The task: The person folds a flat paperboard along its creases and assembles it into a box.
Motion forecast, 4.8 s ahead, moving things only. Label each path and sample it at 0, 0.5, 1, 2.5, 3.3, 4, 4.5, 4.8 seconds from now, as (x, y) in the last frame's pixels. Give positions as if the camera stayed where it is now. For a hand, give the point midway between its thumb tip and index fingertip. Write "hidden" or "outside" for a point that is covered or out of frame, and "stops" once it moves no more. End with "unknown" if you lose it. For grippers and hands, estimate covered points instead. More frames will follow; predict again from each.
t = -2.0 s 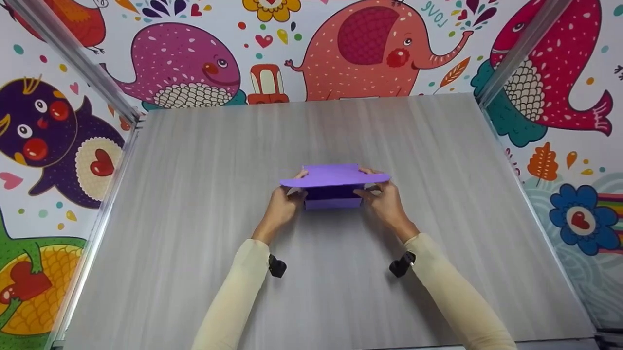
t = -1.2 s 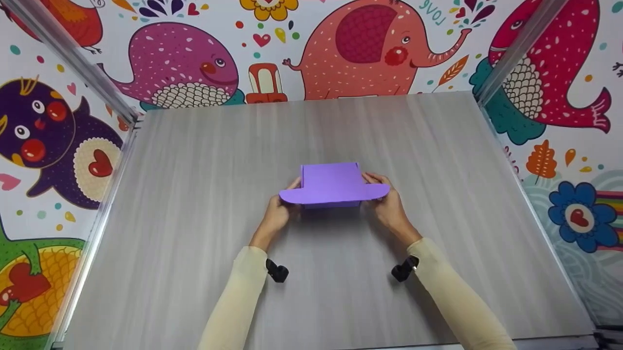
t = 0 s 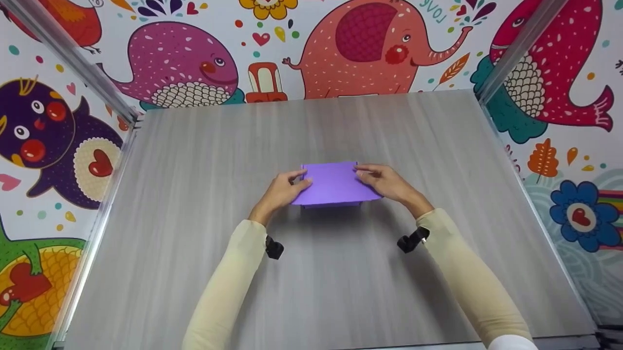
left hand: (309, 178) (310, 186) (310, 190) (310, 191) (287, 192) (290, 187) (303, 190) (304, 187)
right hand: (355, 175) (355, 183) (354, 187) (354, 188) (375, 187) (380, 188) (365, 187) (367, 182)

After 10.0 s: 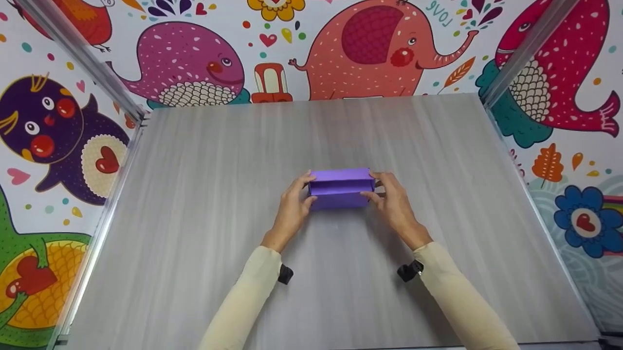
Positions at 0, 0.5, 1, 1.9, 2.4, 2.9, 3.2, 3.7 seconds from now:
left hand: (315, 192) (316, 197) (315, 185) (312, 188) (312, 188) (312, 192) (313, 197) (314, 208)
right hand: (365, 188) (365, 192) (369, 186) (369, 187) (369, 187) (369, 190) (371, 193) (368, 207)

